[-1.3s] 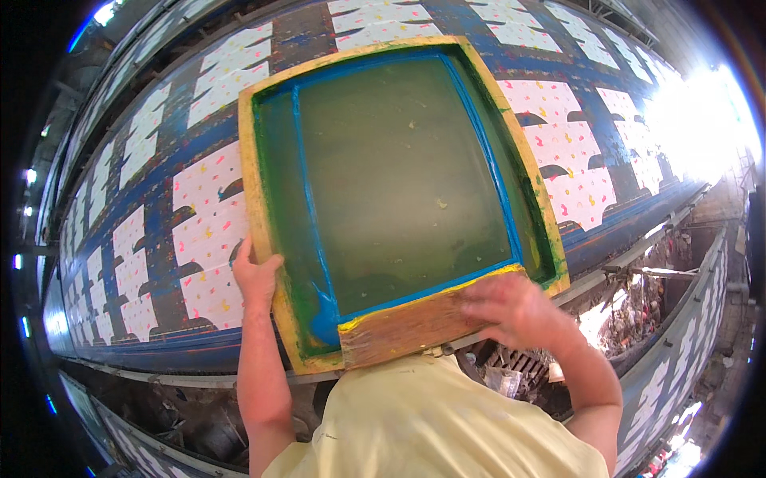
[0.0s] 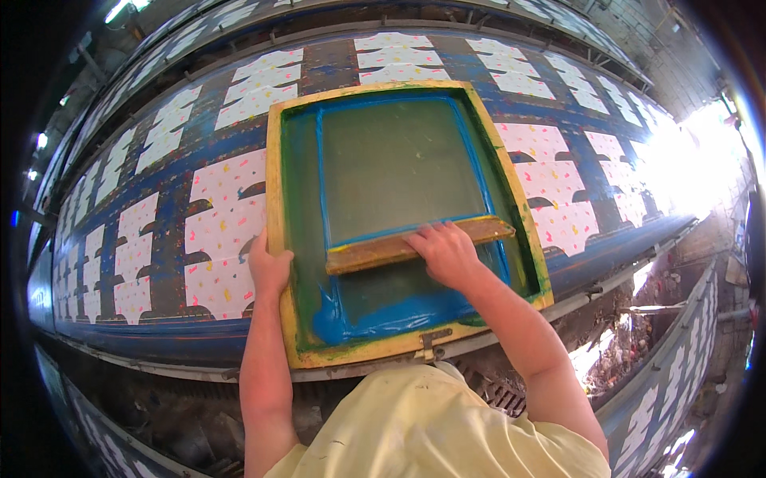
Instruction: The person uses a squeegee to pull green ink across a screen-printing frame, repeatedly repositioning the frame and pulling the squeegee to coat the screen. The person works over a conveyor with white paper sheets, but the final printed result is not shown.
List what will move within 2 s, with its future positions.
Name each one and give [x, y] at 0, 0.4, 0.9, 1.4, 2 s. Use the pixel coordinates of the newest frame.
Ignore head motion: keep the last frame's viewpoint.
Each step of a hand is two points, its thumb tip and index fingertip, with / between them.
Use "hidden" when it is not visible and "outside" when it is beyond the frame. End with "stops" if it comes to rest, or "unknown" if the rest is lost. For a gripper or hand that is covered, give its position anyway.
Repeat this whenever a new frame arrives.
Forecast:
wooden squeegee: [419, 245] [393, 139] [391, 97] [408, 184] [435, 320]
left hand: [286, 252]/[270, 226] [282, 258]/[269, 240] [283, 263]/[270, 244] [282, 252]/[264, 236] [285, 247]/[271, 240]
right hand: [429, 251]/[411, 238] [394, 141]/[387, 137] [393, 100]/[382, 95] [415, 187]/[407, 182] [431, 338]/[424, 314]

